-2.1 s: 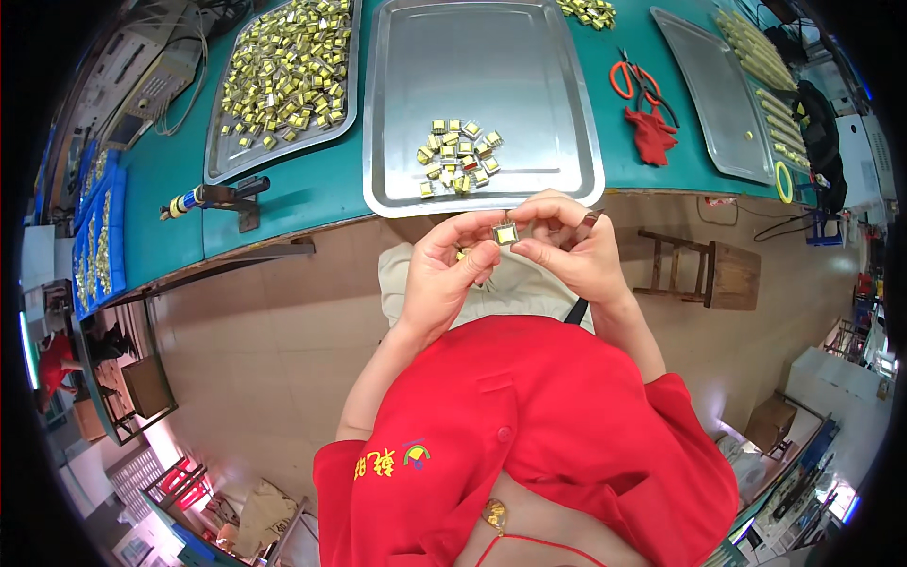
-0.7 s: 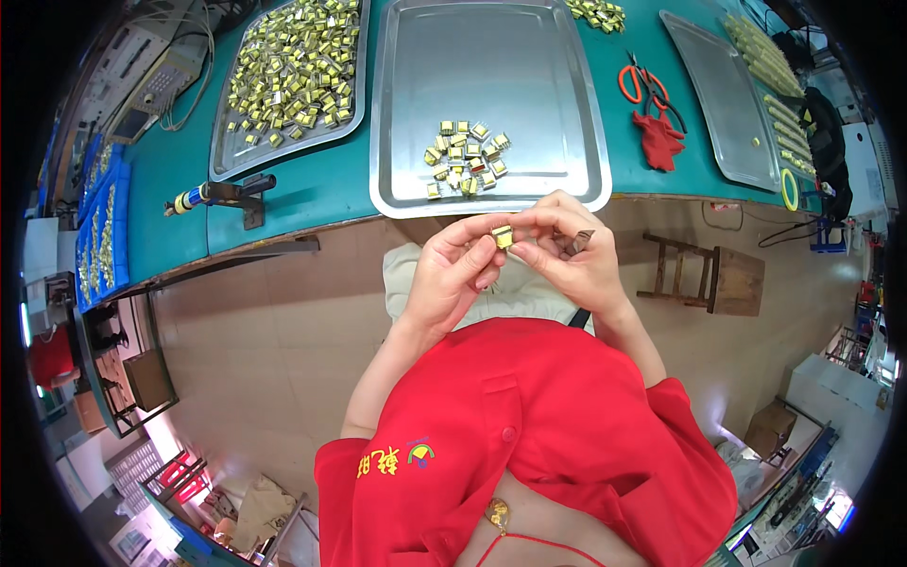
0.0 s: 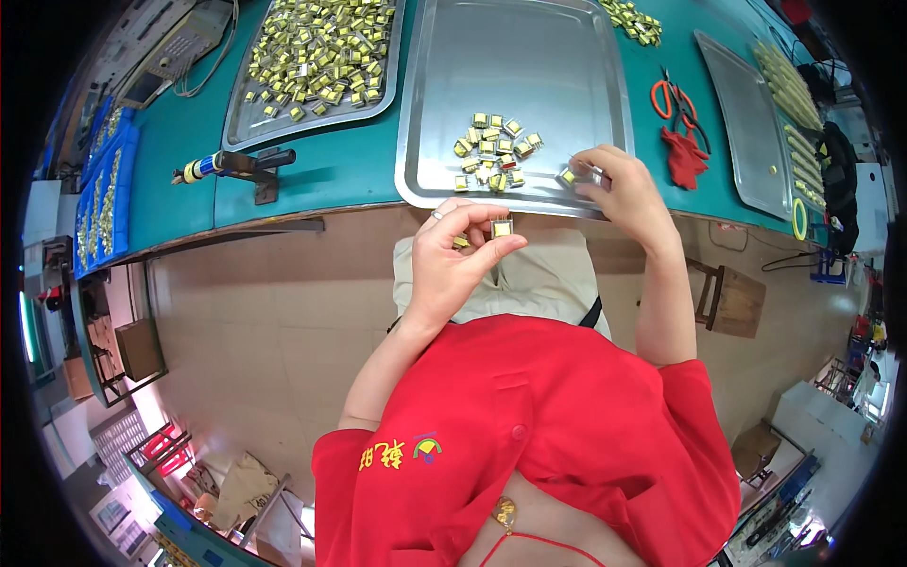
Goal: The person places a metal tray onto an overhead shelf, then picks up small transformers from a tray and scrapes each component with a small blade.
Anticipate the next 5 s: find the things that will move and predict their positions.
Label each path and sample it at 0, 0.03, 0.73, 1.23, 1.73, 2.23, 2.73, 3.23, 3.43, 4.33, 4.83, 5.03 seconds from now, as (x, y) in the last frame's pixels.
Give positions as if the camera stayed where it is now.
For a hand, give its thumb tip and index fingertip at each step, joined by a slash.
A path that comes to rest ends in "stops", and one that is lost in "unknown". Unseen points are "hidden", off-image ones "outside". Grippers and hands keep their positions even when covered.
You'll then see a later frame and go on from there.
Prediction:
small blade with red handle: (595, 176) (596, 176) (594, 206) (605, 222) (606, 227) (605, 229) (605, 239) (606, 241) (606, 241) (599, 240) hidden hidden
small yellow transformer: (502, 228) (503, 228) (497, 220) (498, 231) (495, 235) (500, 237) (503, 239) (505, 242) (505, 241) (499, 243) (496, 244) (490, 247)
small yellow transformer: (461, 242) (462, 242) hidden hidden hidden (487, 249) (491, 249) (493, 252) (493, 251) (490, 253) (489, 255) (484, 257)
small yellow transformer: (567, 176) (566, 176) (551, 212) (538, 227) (538, 229) (539, 232) (537, 248) (538, 254) (538, 253) (538, 237) (503, 229) (500, 234)
left hand: (516, 243)/(504, 215) (518, 243)/(505, 217) (512, 218)/(519, 202) (520, 229)/(530, 214) (519, 234)/(528, 217) (523, 237)/(525, 215) (523, 252)/(523, 233) (525, 260)/(519, 242) (525, 260)/(519, 241) (518, 235)/(542, 221) (494, 213)/(522, 208) (487, 215)/(511, 216)
right hand: (583, 186)/(579, 162) (585, 189)/(580, 163) (557, 228)/(553, 200) (549, 247)/(547, 213) (547, 247)/(546, 215) (545, 249)/(545, 219) (545, 264)/(542, 232) (544, 269)/(541, 239) (544, 269)/(541, 239) (542, 253)/(547, 220) (555, 186)/(555, 152) (553, 158)/(547, 136)

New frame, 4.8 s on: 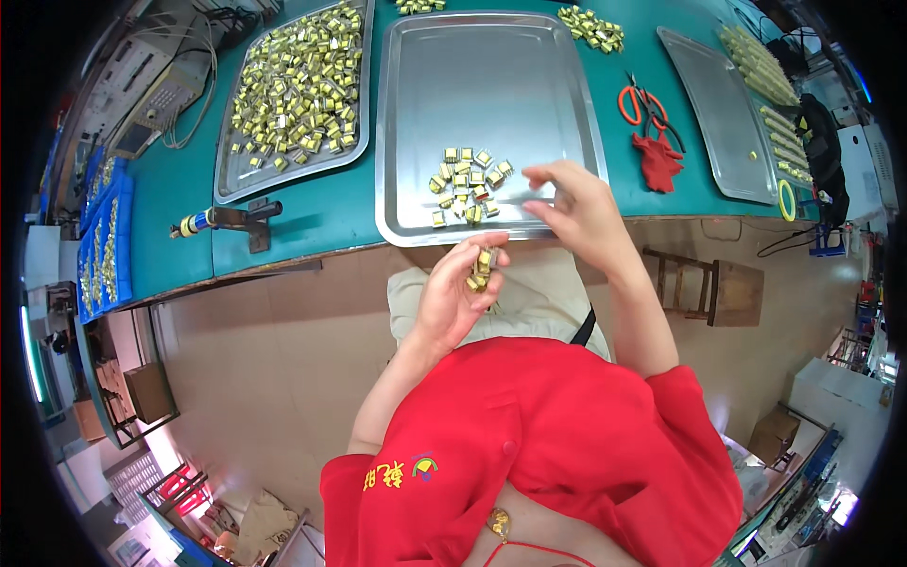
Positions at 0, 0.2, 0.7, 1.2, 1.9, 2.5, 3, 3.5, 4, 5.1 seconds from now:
small blade with red handle: hidden hidden hidden (611, 187) (593, 259) (597, 264) (578, 279) (592, 264) (591, 262) (570, 193)
small yellow transformer: (505, 169) (510, 167) (566, 186) (559, 192) (523, 258) (533, 265) (522, 260) (522, 262) (519, 263) (482, 245)
small yellow transformer: (495, 177) (495, 177) (495, 177) (495, 177) (495, 177) (495, 177) (495, 177) (495, 177) (495, 177) (539, 189)
left hand: (475, 243)/(503, 235) (469, 246)/(493, 243) (275, 103)/(273, 98) (379, 118)/(375, 94) (514, 269)/(514, 241) (525, 278)/(512, 232) (511, 264)/(515, 235) (501, 257)/(518, 239) (499, 257)/(516, 240) (467, 245)/(486, 223)
right hand: (532, 210)/(529, 176) (530, 181)/(521, 160) (572, 197)/(574, 181) (569, 195)/(566, 186) (542, 260)/(531, 238) (543, 273)/(541, 241) (527, 279)/(523, 246) (529, 273)/(530, 244) (527, 274)/(531, 246) (556, 211)/(544, 183)

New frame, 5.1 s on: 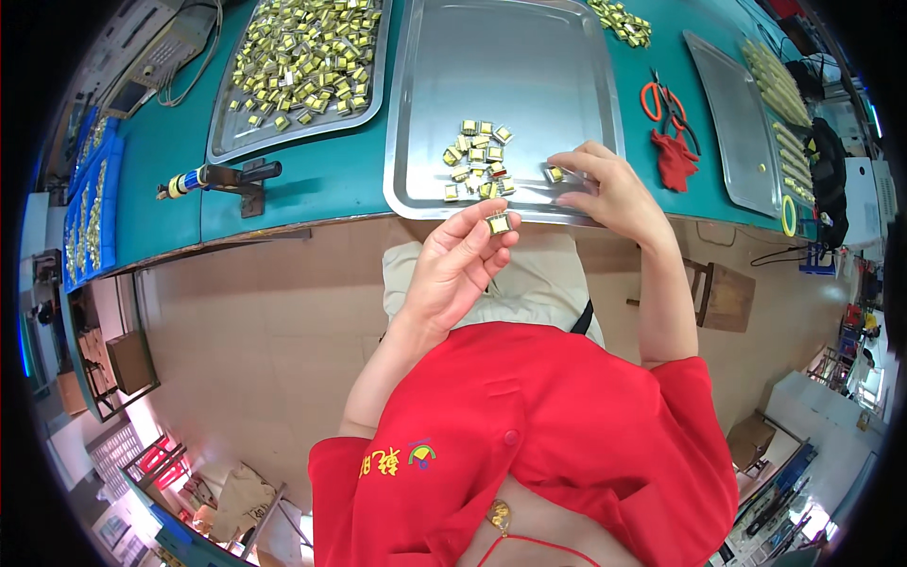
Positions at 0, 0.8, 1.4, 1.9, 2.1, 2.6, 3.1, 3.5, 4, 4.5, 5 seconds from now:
small blade with red handle: (584, 180) (587, 237) (597, 236) (595, 233) (594, 232) (592, 232) (594, 231) (587, 237) (590, 231) (527, 174) (554, 199)
small yellow transformer: (497, 224) hidden hidden hidden hidden hidden hidden hidden hidden (450, 246) hidden
small yellow transformer: (556, 173) (534, 236) (534, 242) (532, 237) (531, 237) (532, 236) (532, 233) (527, 236) (526, 235) (489, 234) (494, 229)
small yellow transformer: (506, 186) (506, 186) (506, 186) (506, 186) (506, 186) (506, 186) (506, 186) (506, 186) (506, 186) (511, 183) (566, 184)
left hand: (478, 223)/(499, 202) (515, 236)/(526, 220) (512, 240)/(523, 226) (512, 236)/(528, 223) (512, 234)/(528, 222) (516, 237)/(519, 219) (517, 237)/(525, 216) (506, 228)/(529, 215) (505, 230)/(533, 214) (500, 249)/(486, 218) (512, 243)/(487, 216)
right hand: (568, 197)/(559, 168) (547, 252)/(536, 213) (541, 258)/(544, 227) (538, 256)/(539, 224) (538, 255)/(539, 223) (536, 255)/(538, 221) (537, 254)/(540, 220) (532, 253)/(535, 217) (535, 251)/(535, 221) (522, 190)/(518, 167) (570, 196)/(566, 173)

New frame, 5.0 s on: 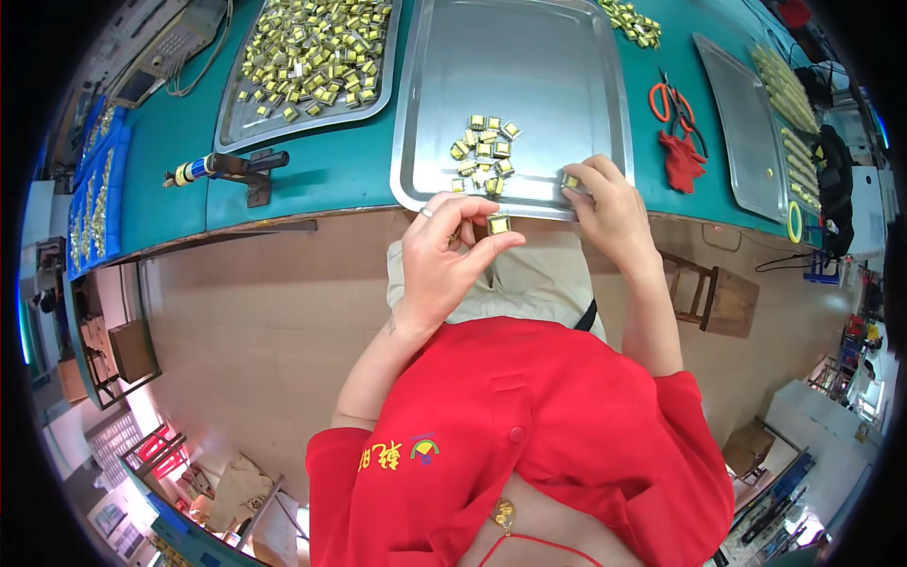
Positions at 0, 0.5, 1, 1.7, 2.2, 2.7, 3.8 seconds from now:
small blade with red handle: (559, 196) (589, 227) (588, 231) (586, 233) (587, 236) (587, 235) hidden
small yellow transformer: hidden hidden hidden hidden (460, 229) (486, 244) (476, 262)
small yellow transformer: (497, 224) (509, 227) (511, 232) (512, 233) (496, 224) (493, 227) (482, 251)
small yellow transformer: (571, 181) (545, 224) (541, 232) (540, 233) (544, 233) (545, 225) (491, 239)
left hand: (516, 239)/(491, 211) (526, 245)/(502, 217) (531, 251)/(505, 223) (527, 251)/(508, 225) (507, 235)/(493, 206) (531, 244)/(523, 216) (480, 229)/(504, 225)
right hand: (575, 194)/(571, 171) (561, 217)/(531, 206) (556, 227)/(528, 217) (557, 225)/(527, 217) (558, 226)/(529, 215) (561, 228)/(536, 210) (516, 135)/(507, 112)

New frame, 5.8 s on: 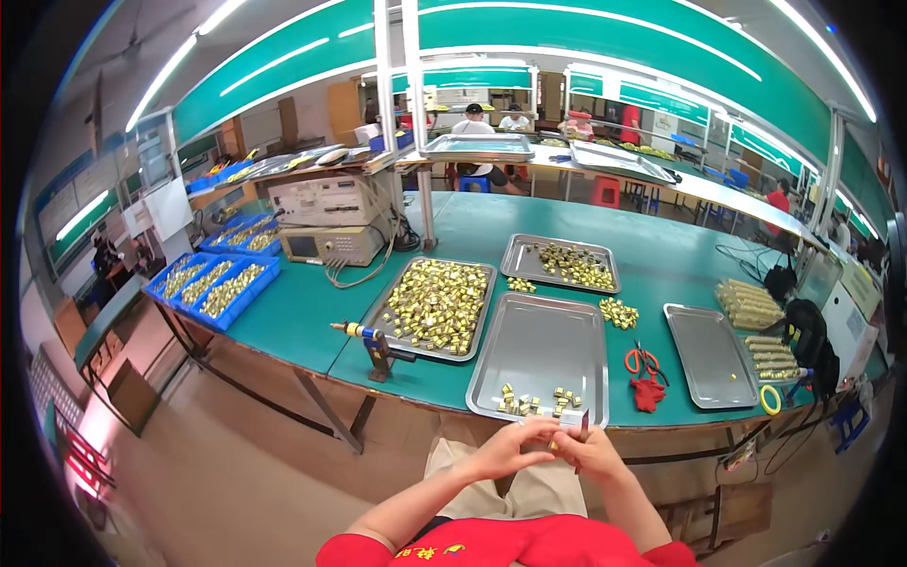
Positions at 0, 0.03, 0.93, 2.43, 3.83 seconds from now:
small blade with red handle: (584, 425) (581, 428) (556, 479) (554, 463) (572, 467)
small yellow transformer: (553, 445) (552, 450) (512, 483) (514, 459) (534, 466)
left hand: (547, 453)/(555, 424) (548, 459)/(556, 433) (514, 496)/(511, 481) (509, 471)/(510, 453) (527, 475)/(531, 458)
right hand: (558, 433)/(551, 442) (555, 438)/(549, 448) (522, 488)/(519, 474) (522, 465)/(519, 454) (540, 471)/(542, 457)

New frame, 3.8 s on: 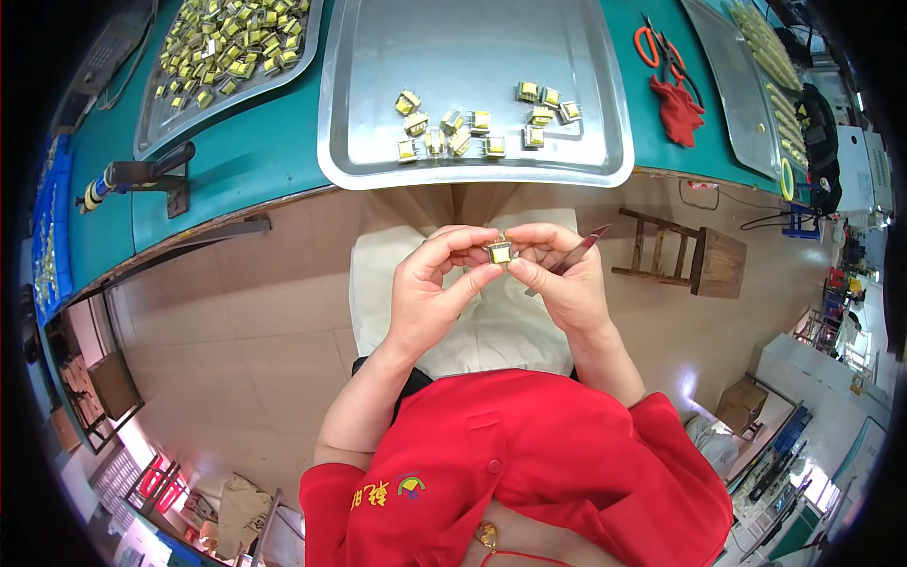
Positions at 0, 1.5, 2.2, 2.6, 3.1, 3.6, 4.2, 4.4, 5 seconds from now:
small blade with red handle: (572, 257) (544, 258) (536, 264) (531, 268) (561, 266) (567, 253) (603, 244) (600, 247) (593, 261)
small yellow transformer: (500, 252) (495, 264) (457, 228) (466, 260) hidden hidden (466, 255) stops
small yellow transformer: (568, 111) (568, 111) (558, 119) (509, 236) (504, 249) (504, 234) (524, 227) stops
left hand: (493, 272)/(491, 234) (495, 277)/(496, 244) (469, 231)/(473, 210) (470, 229)/(483, 224) (469, 244)/(489, 228) (483, 246)/(483, 213) (514, 247)/(512, 209) (512, 253)/(507, 214) (511, 245)/(516, 209)
right hand: (515, 265)/(512, 231) (520, 255)/(488, 245) (545, 130)/(559, 117) (521, 248)/(518, 207) (518, 271)/(521, 233) (519, 252)/(519, 224) (535, 246)/(536, 214) (532, 250)/(534, 220) (526, 254)/(531, 216)

